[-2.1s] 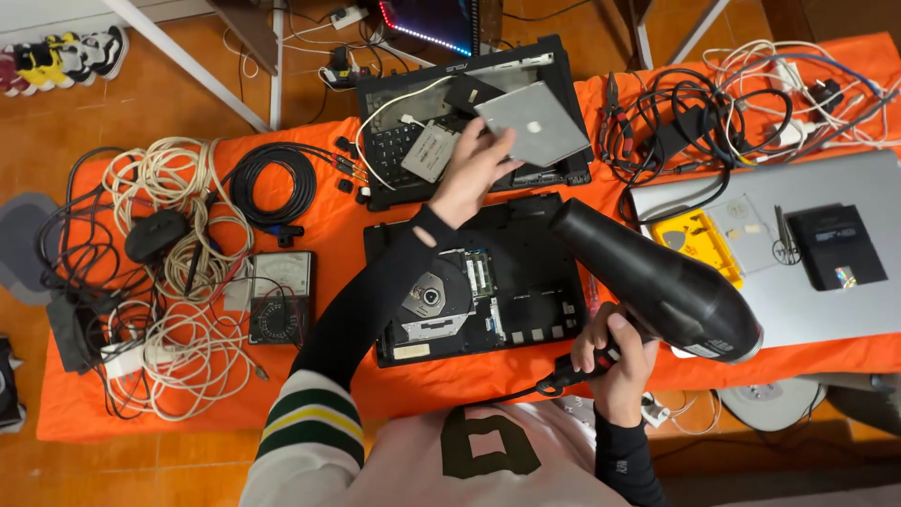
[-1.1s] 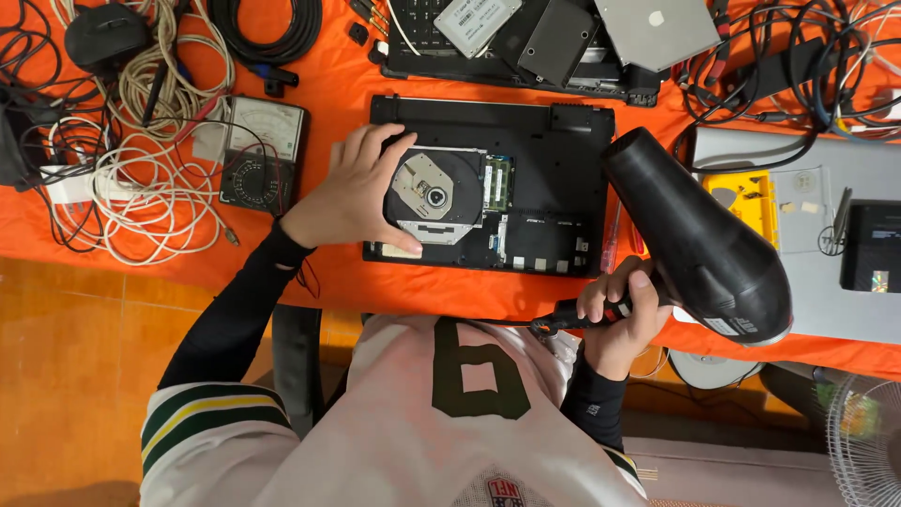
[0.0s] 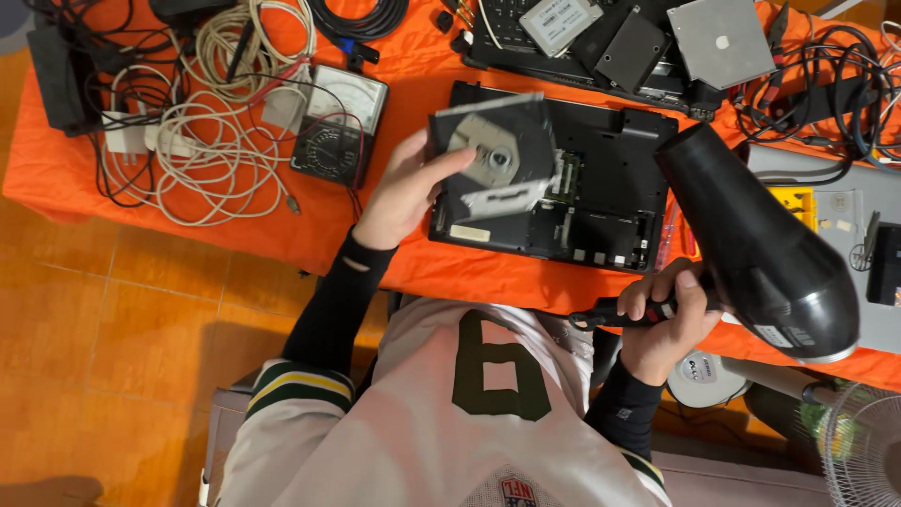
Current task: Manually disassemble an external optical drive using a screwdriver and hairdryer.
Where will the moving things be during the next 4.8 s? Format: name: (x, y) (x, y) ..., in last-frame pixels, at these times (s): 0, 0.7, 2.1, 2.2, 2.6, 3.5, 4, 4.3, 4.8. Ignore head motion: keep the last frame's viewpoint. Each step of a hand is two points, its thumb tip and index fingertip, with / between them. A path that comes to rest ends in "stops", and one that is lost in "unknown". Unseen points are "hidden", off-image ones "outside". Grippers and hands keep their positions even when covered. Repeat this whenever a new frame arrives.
black hair dryer: (756, 251) (676, 223) (618, 224) stops
bare optical drive mechanism: (493, 155) (360, 150) (372, 210) (380, 209) (388, 176) (394, 174) (406, 171) (409, 177) (390, 179)
left hand: (466, 155)/(470, 131) (346, 143)/(434, 104) (361, 175)/(425, 140) (368, 182)/(430, 142) (427, 180)/(440, 145) (430, 172)/(452, 148) (418, 169)/(454, 150) (430, 170)/(448, 151) (420, 164)/(440, 140)
right hand: (687, 276)/(680, 283) (613, 255)/(614, 242) (566, 254)/(565, 247) stops

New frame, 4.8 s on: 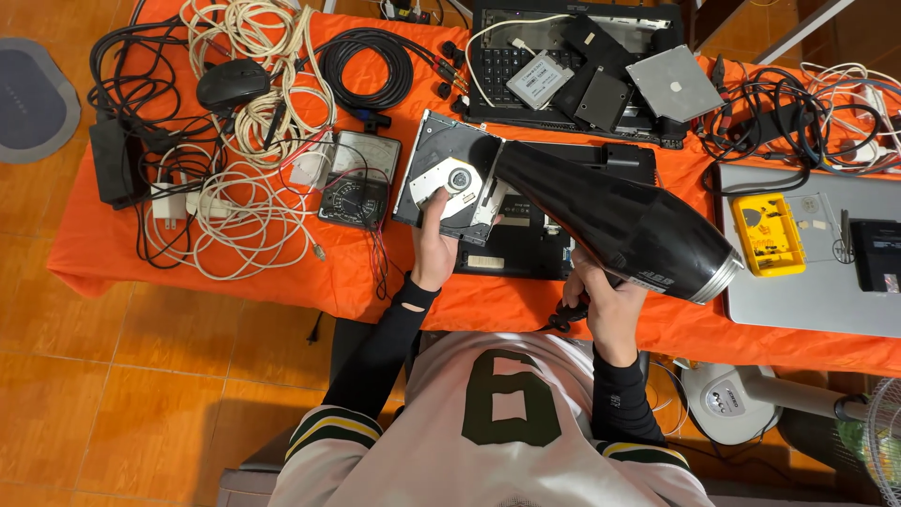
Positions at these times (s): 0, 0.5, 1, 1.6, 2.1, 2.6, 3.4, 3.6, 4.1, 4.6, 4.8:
bare optical drive mechanism: (449, 177) (453, 179) (467, 177) (464, 189) (460, 187) (465, 189) stops
left hand: (444, 197)/(459, 179) (460, 225)/(458, 197) (396, 197)/(466, 166) (410, 196)/(459, 171) (414, 197)/(453, 174) (421, 200)/(458, 179) (422, 199)/(463, 177) (423, 200)/(463, 178) (423, 200)/(464, 179) stops

